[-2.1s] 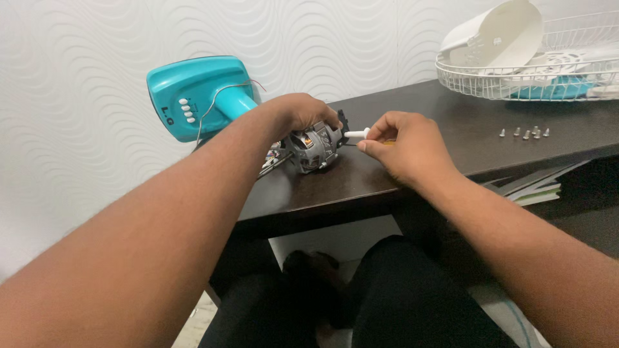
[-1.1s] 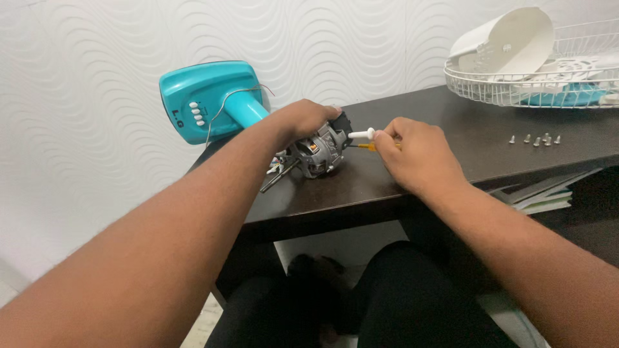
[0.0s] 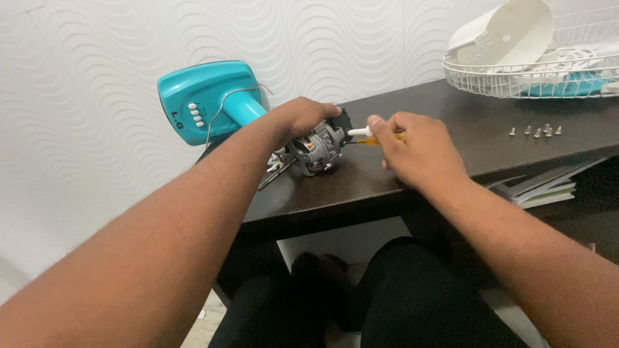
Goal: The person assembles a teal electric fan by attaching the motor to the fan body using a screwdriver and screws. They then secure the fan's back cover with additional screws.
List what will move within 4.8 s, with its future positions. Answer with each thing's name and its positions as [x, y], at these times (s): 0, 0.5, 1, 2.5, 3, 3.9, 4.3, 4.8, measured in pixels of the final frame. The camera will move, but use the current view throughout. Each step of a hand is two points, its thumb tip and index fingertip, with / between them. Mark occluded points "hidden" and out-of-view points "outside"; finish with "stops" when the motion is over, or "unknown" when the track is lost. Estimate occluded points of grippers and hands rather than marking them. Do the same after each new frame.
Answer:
grey metal fan motor: [316, 149] [316, 150] [317, 149] [307, 145] [306, 145] [300, 146] [300, 146] [306, 152]
yellow screwdriver: [372, 141] [372, 141] [384, 138] [382, 140] [384, 136] [399, 121] [377, 129] [377, 130]
black gearbox cover with white pin: [345, 128] [344, 127] [345, 127] [341, 130] [340, 126] [332, 123] [333, 120] [344, 131]
left hand: [339, 111]/[327, 126] [341, 109]/[328, 127] [338, 112]/[327, 126] [333, 128]/[326, 132] [331, 122]/[324, 130] [324, 119]/[320, 132] [321, 115]/[326, 124] [337, 131]/[334, 109]
right hand: [375, 128]/[387, 150] [373, 136]/[385, 144] [371, 140]/[374, 135] [364, 141]/[377, 140] [367, 136]/[379, 141] [397, 111]/[398, 117] [353, 140]/[351, 127] [346, 150]/[349, 139]

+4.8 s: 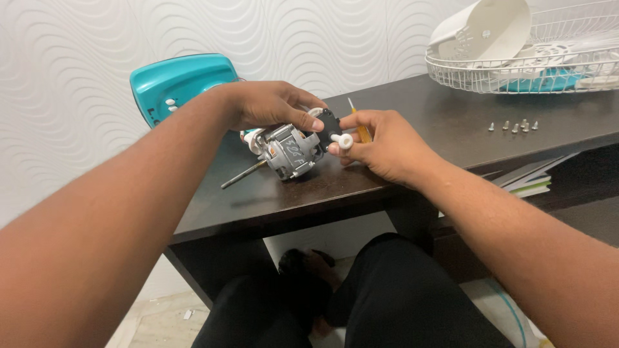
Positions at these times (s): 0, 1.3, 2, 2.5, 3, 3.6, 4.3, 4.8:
grey metal fan motor: [291, 151] [222, 125] [177, 149] [185, 146] [186, 150] [209, 144] [237, 130] [297, 120]
yellow screwdriver: [362, 129] [317, 117] [196, 128] [199, 128] [187, 129] [192, 124] [267, 103] [369, 107]
black gearbox cover with white pin: [330, 130] [202, 88] [124, 122] [137, 111] [143, 108] [155, 105] [205, 82] [311, 88]
left hand: [322, 130]/[320, 108] [249, 117]/[220, 81] [141, 127]/[166, 108] [157, 130]/[170, 97] [167, 128]/[176, 95] [186, 129]/[182, 92] [248, 109]/[231, 76] [329, 125]/[300, 87]
right hand: [331, 149]/[334, 138] [307, 126]/[314, 109] [188, 128]/[177, 104] [206, 143]/[187, 117] [207, 140]/[192, 134] [209, 113]/[234, 168] [290, 90]/[264, 99] [333, 116]/[339, 125]

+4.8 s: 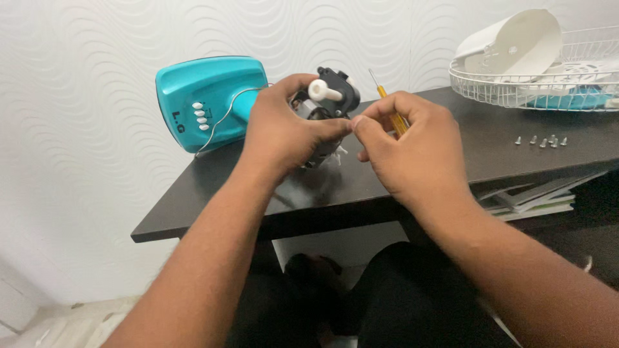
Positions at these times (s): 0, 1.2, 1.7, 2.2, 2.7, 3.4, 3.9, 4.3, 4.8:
grey metal fan motor: [317, 121] [379, 144] [377, 147] [368, 143] [366, 145] [367, 144] [368, 144] [371, 146] [369, 141]
yellow screwdriver: [392, 111] [428, 140] [421, 122] [423, 115] [426, 137] [419, 135] [424, 127] [423, 135] [433, 134]
black gearbox cover with white pin: [334, 91] [394, 136] stops
left hand: [349, 128]/[322, 89] [379, 154]/[377, 121] [378, 174]/[383, 119] [373, 182]/[384, 120] [367, 183]/[382, 121] [369, 183]/[383, 121] [368, 184]/[382, 121] [369, 184]/[383, 122] [377, 177]/[383, 120]
right hand: [356, 119]/[360, 127] [392, 155]/[411, 147] [388, 160]/[410, 150] [389, 161]/[414, 142] [388, 157]/[410, 144] [386, 160]/[411, 144] [389, 158]/[410, 144] [394, 165]/[411, 148] [415, 169]/[421, 159]

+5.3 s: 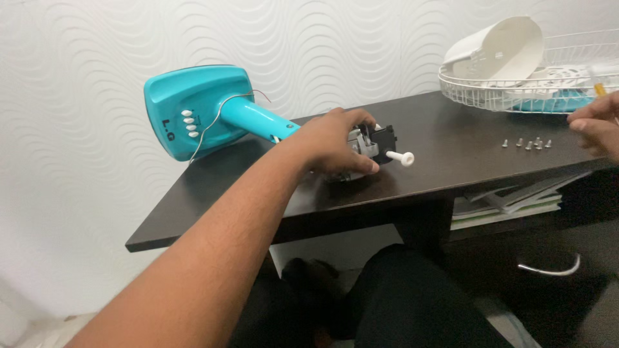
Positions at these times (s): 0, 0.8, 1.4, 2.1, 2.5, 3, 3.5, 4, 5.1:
grey metal fan motor: [358, 145] [360, 143] [359, 148] [363, 149] [362, 149] [360, 148] [358, 150] [357, 150] [339, 150]
yellow screwdriver: [601, 91] [576, 103] [424, 120] [407, 108] [415, 107] [433, 102] [492, 83] [479, 87] [478, 133]
black gearbox cover with white pin: [385, 145] [387, 145] [388, 143] [388, 146] [390, 146] [410, 150] [468, 122] [457, 119] [447, 132]
small white plastic gear: hidden hidden hidden hidden hidden [390, 158] [453, 129] [438, 128] [444, 121]
left hand: [372, 174]/[372, 128] [372, 174]/[373, 129] [369, 181]/[373, 126] [367, 183]/[374, 126] [366, 183]/[373, 128] [365, 181]/[373, 130] [365, 181]/[373, 129] [366, 180]/[372, 127] [442, 141]/[441, 125]
right hand: [574, 121]/[575, 116] [558, 134]/[552, 130] [385, 170]/[407, 118] [381, 165]/[392, 121] [384, 162]/[400, 126] [396, 170]/[421, 131] [454, 138]/[479, 110] [442, 132]/[462, 103] [450, 118]/[446, 140]

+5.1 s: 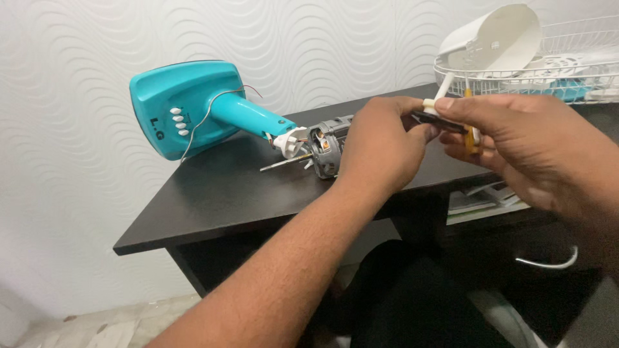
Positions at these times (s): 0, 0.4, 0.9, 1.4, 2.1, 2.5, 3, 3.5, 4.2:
grey metal fan motor: [331, 148] [331, 148] [331, 148] [331, 148] [356, 148] [347, 140] [334, 127] [333, 126] [323, 112]
yellow screwdriver: [470, 121] [561, 92] outside outside [436, 122] [432, 106] [370, 108] [372, 109] [402, 72]
teal fan base with neck: [197, 108] [197, 108] [197, 108] [197, 108] [197, 108] [197, 108] [197, 108] [195, 102] [163, 119]
black gearbox cover with white pin: [438, 120] [449, 112] [457, 106] [475, 105] [462, 118] stops
small white plastic gear: [430, 105] [534, 63] [594, 100] [589, 103] [559, 130] stops
left hand: [434, 129]/[433, 114] [438, 121]/[443, 112] [440, 105]/[438, 97] [461, 105]/[439, 79] [308, 137]/[298, 130] [324, 153]/[323, 152] [248, 141]/[224, 125] [240, 119]/[249, 122] [244, 112]/[249, 116]
right hand: [441, 105]/[438, 128] [519, 74]/[528, 85] [582, 118]/[615, 100] [580, 112]/[609, 99] [386, 142]/[417, 130] [367, 133]/[411, 112] [339, 157]/[349, 126] [359, 139]/[363, 134] [358, 109]/[378, 83]

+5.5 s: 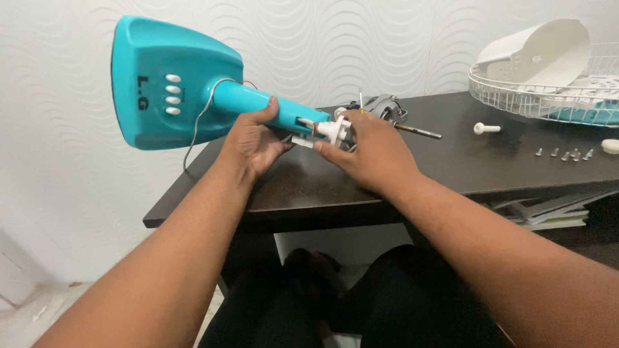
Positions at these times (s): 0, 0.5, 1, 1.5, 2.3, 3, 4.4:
teal fan base with neck: [195, 89] [199, 79] [208, 89] [212, 87] [211, 82] [228, 80] [226, 76]
left hand: [274, 96]/[283, 98] [272, 93]/[282, 100] [295, 104]/[295, 110] [302, 111]/[290, 116] [303, 109]/[287, 109] [313, 112]/[303, 101] [312, 113]/[301, 108]
right hand: [316, 147]/[340, 122] [364, 91]/[365, 122] [366, 92]/[369, 133] [399, 138]/[433, 119] [370, 109]/[380, 120] [333, 120]/[333, 137] [338, 119]/[338, 141]

